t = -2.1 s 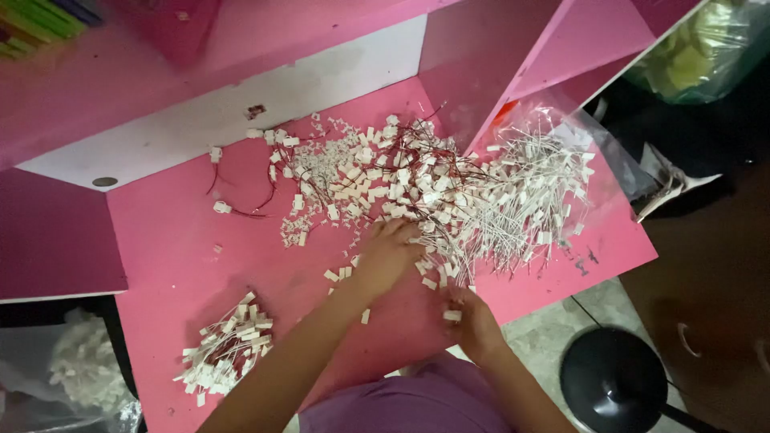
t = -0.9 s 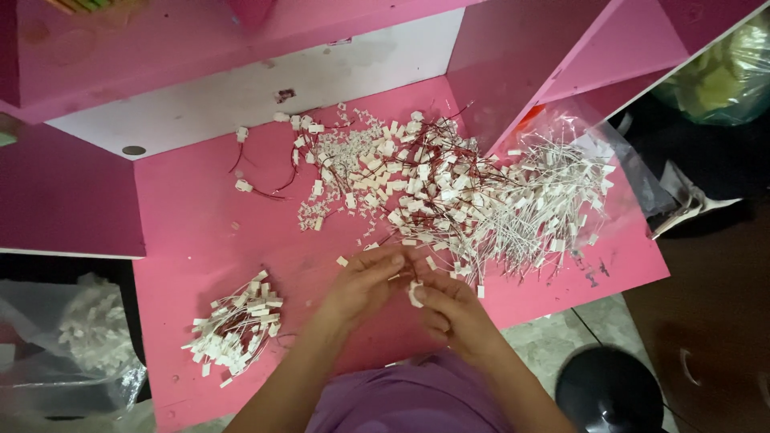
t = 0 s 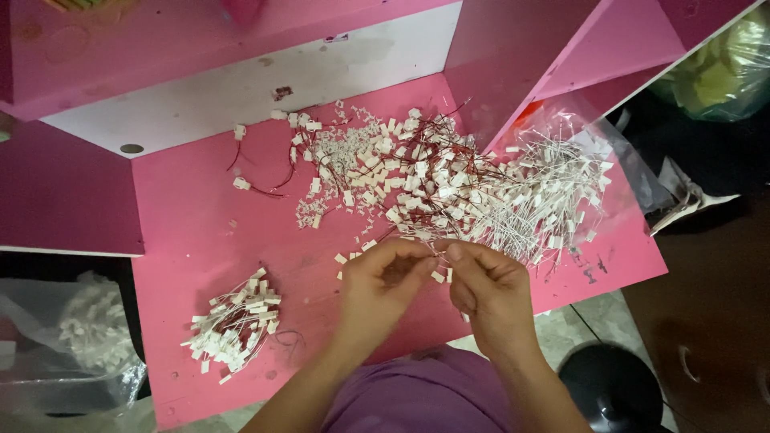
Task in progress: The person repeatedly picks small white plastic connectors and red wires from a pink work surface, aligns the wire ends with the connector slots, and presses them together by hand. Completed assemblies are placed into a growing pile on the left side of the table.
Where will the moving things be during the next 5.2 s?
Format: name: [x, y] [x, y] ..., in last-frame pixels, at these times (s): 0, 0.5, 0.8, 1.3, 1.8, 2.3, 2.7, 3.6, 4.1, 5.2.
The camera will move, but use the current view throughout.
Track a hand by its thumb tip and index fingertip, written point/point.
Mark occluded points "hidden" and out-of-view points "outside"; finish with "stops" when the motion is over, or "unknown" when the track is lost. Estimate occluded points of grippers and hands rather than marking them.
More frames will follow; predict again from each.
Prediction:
white connector with red wires: [405, 305] [405, 308] [399, 318] [377, 318] [371, 322] [367, 328] [367, 331] [362, 333] [362, 311] [383, 289]
small white connector housing: [440, 254] [436, 257] [435, 260] [432, 258] [410, 263] [428, 264] [423, 259] [420, 267] [414, 265] [423, 255]
left hand: [430, 264]/[429, 257] [418, 257]/[422, 255] [423, 265]/[426, 273] [404, 272]/[410, 272] [395, 271]/[401, 276] [400, 275]/[397, 283] [402, 279]/[402, 286] [397, 279]/[396, 286] [396, 273]/[404, 274] [369, 236]/[365, 236]
right hand: [458, 251]/[441, 249] [449, 260]/[440, 263] [447, 257]/[435, 257] [455, 250]/[434, 241] [419, 283]/[402, 251] [440, 254]/[428, 256] [439, 253]/[421, 249] [433, 261]/[417, 256] [426, 260]/[412, 257] [432, 246]/[423, 247]

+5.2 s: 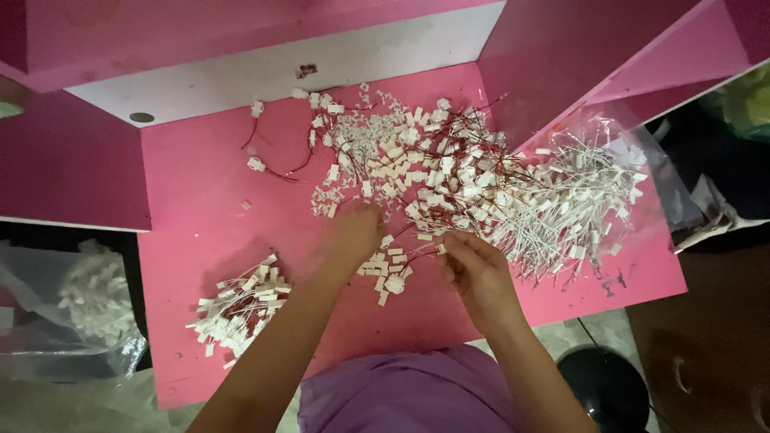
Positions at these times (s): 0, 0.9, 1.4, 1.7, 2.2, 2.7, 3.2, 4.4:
white connector with red wires: [397, 280] [407, 303] [426, 307] [426, 307] hidden hidden hidden [466, 318]
left hand: [380, 224]/[376, 223] [421, 243]/[430, 233] [423, 245]/[437, 232] [423, 247]/[433, 226] [419, 248]/[420, 228] [422, 252]/[421, 233] [437, 253]/[440, 234] [427, 235]/[442, 201]
right hand: [452, 240]/[441, 240] [442, 237]/[434, 239] [444, 235]/[438, 238] [440, 237]/[435, 240] [446, 233]/[436, 234] [446, 230]/[443, 230] [452, 236]/[449, 234] [435, 246]/[427, 247]

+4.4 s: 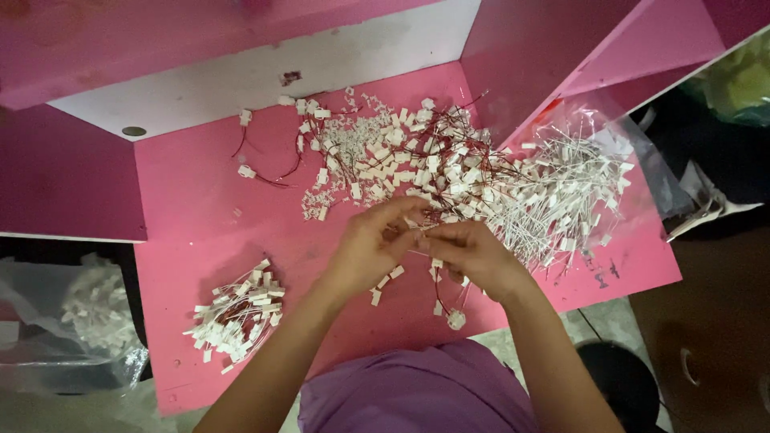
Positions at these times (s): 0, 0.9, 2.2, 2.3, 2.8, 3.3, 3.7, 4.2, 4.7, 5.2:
white connector with red wires: [456, 315] [445, 339] [449, 307] [444, 306] [439, 304] [432, 305] [406, 302] [415, 291] [410, 284] [411, 283]
small white connector housing: hidden hidden [456, 252] [453, 252] [451, 253] [448, 253] [441, 244] stops
white connector with white wires: [417, 231] [391, 231] [398, 271] [399, 271] [397, 272] [393, 274] [379, 285] [377, 290] [375, 294] [374, 298]
left hand: [413, 234]/[426, 200] [395, 194]/[404, 196] [422, 236]/[429, 251] [420, 238]/[427, 252] [420, 248]/[424, 253] [422, 244]/[423, 255] [411, 245]/[409, 254] [420, 262]/[415, 269] [417, 264]/[410, 272] [411, 264]/[409, 271]
right hand: [422, 245]/[415, 246] [410, 276]/[399, 266] [452, 223]/[449, 225] [450, 224]/[446, 227] [446, 226]/[441, 228] [446, 226]/[441, 228] [450, 222]/[441, 227] [440, 224]/[435, 225] stops

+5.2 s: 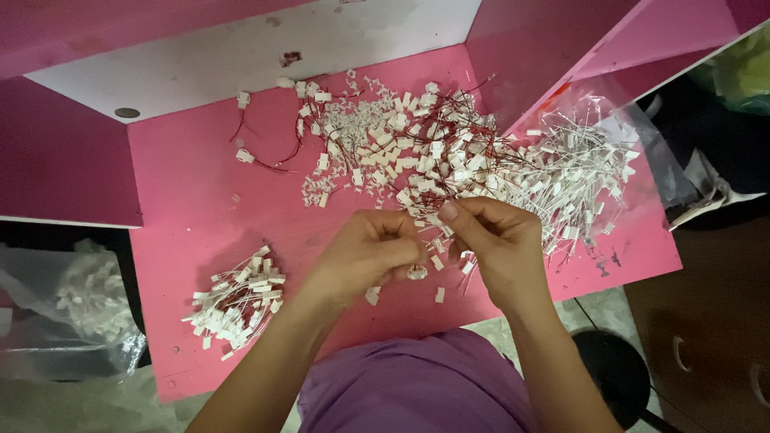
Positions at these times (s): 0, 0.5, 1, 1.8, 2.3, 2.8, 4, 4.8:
white connector with red wires: [416, 271] [419, 283] hidden hidden [436, 288] [407, 280] hidden hidden
white connector with white wires: [378, 286] [380, 277] hidden hidden [428, 266] [405, 266] [405, 241] hidden
left hand: [417, 252]/[414, 259] [414, 241]/[407, 248] [429, 242]/[423, 251] [421, 240]/[420, 247] [362, 219]/[358, 214] [368, 204]/[370, 196] [428, 242]/[436, 220] [248, 264]/[244, 259]
right hand: [449, 210]/[443, 213] [447, 216]/[441, 217] [437, 213]/[433, 213] [431, 218]/[425, 215] [458, 225]/[452, 235] [458, 221]/[442, 227] [449, 217]/[444, 220] [436, 245]/[433, 233]

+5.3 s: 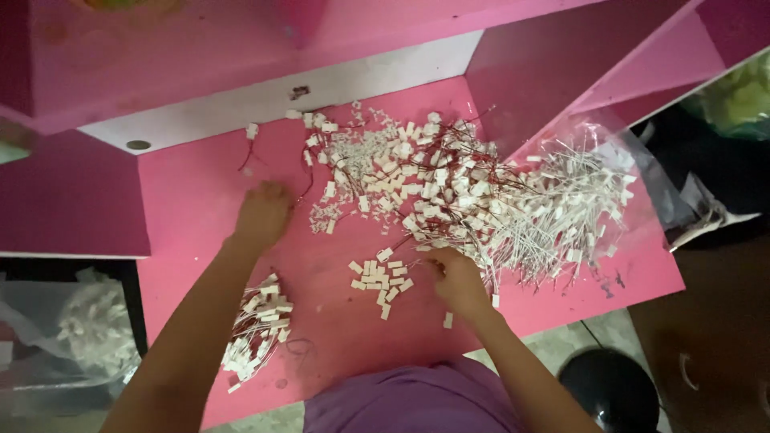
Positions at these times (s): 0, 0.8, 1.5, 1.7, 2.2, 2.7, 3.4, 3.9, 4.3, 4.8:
white connector with red wires: [294, 226] [348, 297] [364, 310] [370, 314] [388, 328] [386, 339] [378, 338] [380, 336] [422, 329] [461, 322]
small white connector housing: hidden hidden [426, 259] [427, 261] [435, 264] [443, 267] [448, 287] [443, 290] [441, 284] [439, 282]
left hand: [286, 209]/[283, 199] [362, 242]/[370, 241] [416, 273]/[419, 262] [412, 277]/[418, 268] [424, 282]/[418, 286] [425, 299]/[418, 301] [420, 309]/[411, 310] [425, 312]/[414, 315] [431, 298]/[429, 301] [423, 286]/[416, 290]
right hand: [430, 267]/[425, 255] [400, 269]/[401, 258] [439, 258]/[426, 255] [442, 262]/[430, 261] [438, 266]/[427, 264] [457, 266]/[438, 244] [461, 275]/[443, 265] [452, 271]/[444, 280] [450, 267]/[435, 276] [451, 267]/[434, 278]

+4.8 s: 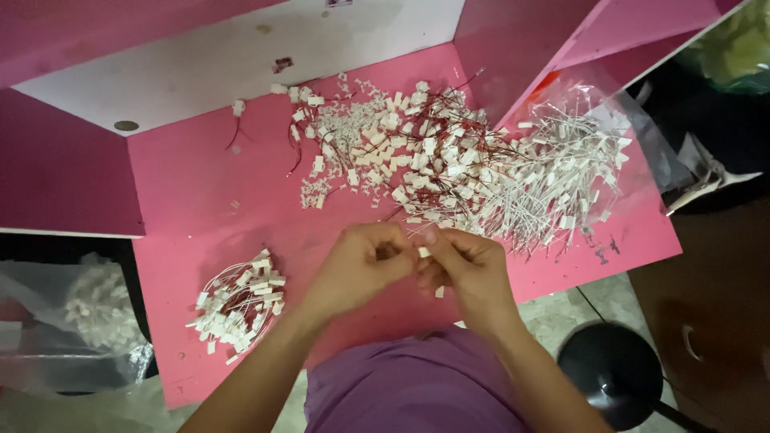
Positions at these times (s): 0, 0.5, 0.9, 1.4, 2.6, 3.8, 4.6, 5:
white connector with red wires: [437, 289] [468, 286] [462, 325] [417, 310] [415, 342] [423, 291] [424, 300] [410, 303]
small white connector housing: [423, 251] [522, 278] [472, 266] [471, 281] hidden [478, 251] stops
white connector with white wires: hidden hidden hidden [470, 243] [423, 235] [415, 271] [416, 272] [446, 235]
left hand: [408, 256]/[401, 261] [480, 243]/[488, 240] [464, 255]/[476, 248] [459, 246]/[453, 247] [428, 197]/[433, 198] [434, 237]/[447, 244] [437, 235]/[453, 250] [431, 233]/[440, 240]
right hand: [434, 235]/[419, 248] [531, 260]/[520, 276] [469, 274]/[478, 267] [465, 263]/[463, 267] [414, 288]/[416, 287] [470, 220]/[465, 210] [467, 223]/[457, 222] [466, 219]/[454, 220]

